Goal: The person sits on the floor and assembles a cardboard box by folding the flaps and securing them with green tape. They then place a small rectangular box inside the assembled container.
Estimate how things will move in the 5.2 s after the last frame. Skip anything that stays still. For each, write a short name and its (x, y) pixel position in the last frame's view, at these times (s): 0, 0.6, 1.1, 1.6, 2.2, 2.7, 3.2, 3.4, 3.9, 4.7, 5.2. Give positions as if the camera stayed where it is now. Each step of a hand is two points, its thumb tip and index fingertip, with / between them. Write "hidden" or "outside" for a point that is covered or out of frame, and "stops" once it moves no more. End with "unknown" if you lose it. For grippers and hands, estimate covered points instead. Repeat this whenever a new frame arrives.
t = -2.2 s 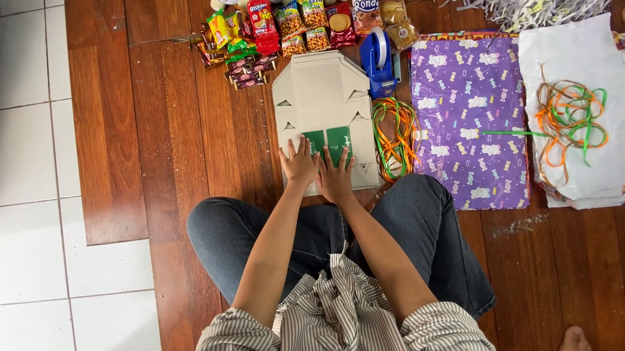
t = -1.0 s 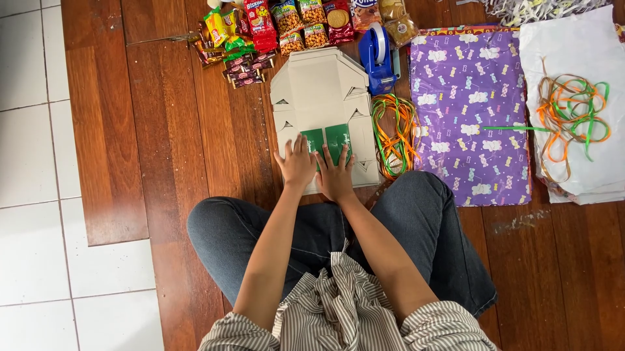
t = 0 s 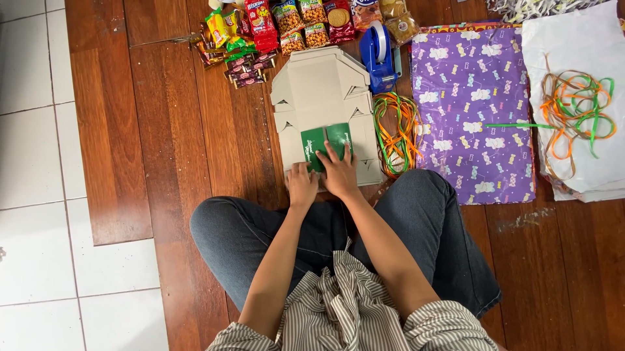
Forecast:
foldable cardboard box with green printed flaps: (324, 117) (327, 128) (329, 140) (327, 126) (330, 130) (323, 137) (318, 133) (319, 134) (312, 134) stops
left hand: (312, 173)/(309, 165) (292, 162)/(292, 153) (277, 159)/(280, 147) (277, 152)/(274, 156) (297, 157)/(298, 153) (293, 161)/(292, 157) (296, 163)/(291, 158) (294, 162)/(291, 156) (303, 155)/(297, 148) (328, 175)/(322, 140) (328, 171)/(332, 135)
right hand: (323, 174)/(317, 153) (364, 133)/(364, 137) (392, 133)/(382, 134) (357, 151)/(372, 140) (334, 175)/(347, 171) (335, 165)/(336, 159) (346, 138)/(368, 118) (354, 135)/(374, 121) (338, 142)/(337, 134) (336, 145)/(335, 125) (336, 153)/(334, 138)

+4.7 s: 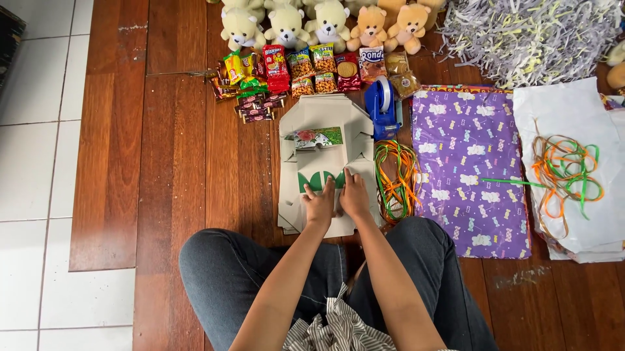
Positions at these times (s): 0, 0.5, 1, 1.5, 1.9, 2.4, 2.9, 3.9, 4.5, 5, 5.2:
left hand: (334, 217)/(332, 182) (334, 213)/(341, 179) (336, 214)/(339, 180) (334, 208)/(339, 175) (336, 212)/(340, 178) (335, 213)/(339, 179) (335, 215)/(340, 181) (336, 212)/(339, 179) (325, 200)/(325, 179) (314, 198)/(310, 176) (317, 190)/(309, 171)
right hand: (346, 188)/(346, 169) (345, 196)/(344, 181) (348, 184)/(345, 167) (345, 191)/(345, 182) (352, 186)/(347, 168) (346, 196)/(345, 191) (351, 191)/(348, 174) (349, 190)/(345, 174) (330, 198)/(328, 184) (320, 200)/(319, 182) (320, 199)/(318, 181)

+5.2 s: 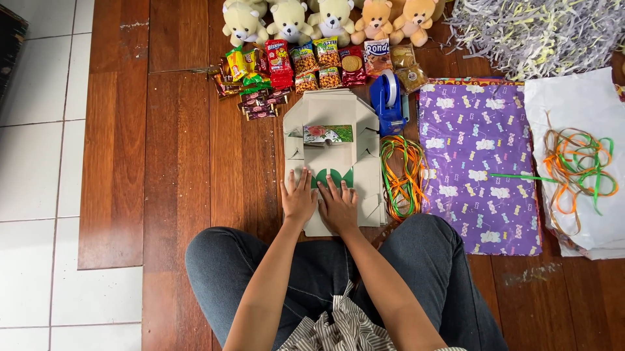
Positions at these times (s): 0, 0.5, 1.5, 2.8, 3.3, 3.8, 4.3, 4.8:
left hand: (317, 190)/(309, 172) (320, 200)/(311, 183) (310, 193)/(310, 182) (316, 198)/(309, 181) (302, 209)/(283, 200) (294, 203)/(288, 195) (319, 201)/(317, 185) (330, 210)/(326, 190)
right hand: (321, 199)/(318, 182) (321, 200)/(318, 183) (321, 201)/(319, 183) (321, 201)/(319, 183) (353, 195)/(362, 174) (360, 204)/(370, 189) (343, 179)/(359, 172) (338, 196)/(336, 180)

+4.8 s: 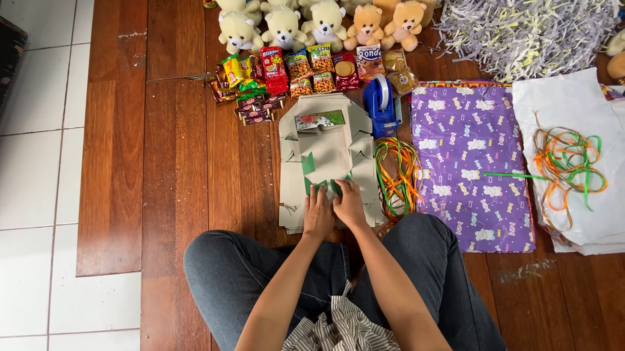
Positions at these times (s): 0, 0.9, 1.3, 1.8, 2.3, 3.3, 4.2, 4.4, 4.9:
left hand: (329, 210)/(325, 191) (332, 207)/(340, 185) (329, 207)/(338, 186) (344, 214)/(338, 186) (336, 207)/(338, 184) (344, 216)/(338, 185) (347, 214)/(338, 185) (347, 220)/(338, 185) (342, 215)/(338, 185)
right hand: (336, 197)/(335, 181) (350, 202)/(346, 183) (354, 212)/(348, 199) (358, 206)/(351, 195) (358, 199)/(352, 180) (356, 195)/(351, 173) (365, 198)/(357, 175) (362, 195)/(355, 172) (360, 205)/(356, 188)

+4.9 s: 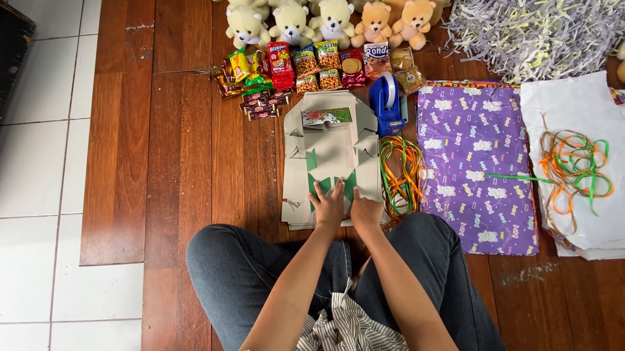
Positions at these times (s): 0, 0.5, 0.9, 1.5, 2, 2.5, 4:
left hand: (344, 213)/(341, 183) (348, 213)/(342, 183) (338, 215)/(331, 182) (319, 196)/(313, 178) (323, 213)/(314, 195) (321, 225)/(316, 206) (321, 206)/(315, 200)
right hand: (363, 203)/(358, 187) (364, 201)/(353, 204) (341, 198)/(329, 179) (327, 200)/(327, 181) stops

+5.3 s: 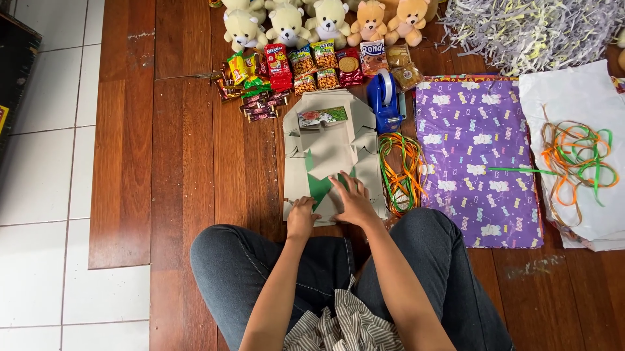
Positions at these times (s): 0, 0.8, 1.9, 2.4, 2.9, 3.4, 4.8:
left hand: (319, 218)/(315, 205) (317, 204)/(314, 201) stops
right hand: (334, 218)/(331, 176) (335, 209)/(342, 170) (313, 205)/(334, 174) (332, 200)/(340, 172) (332, 201)/(349, 173) (343, 199)/(348, 174) (324, 202)/(346, 175)

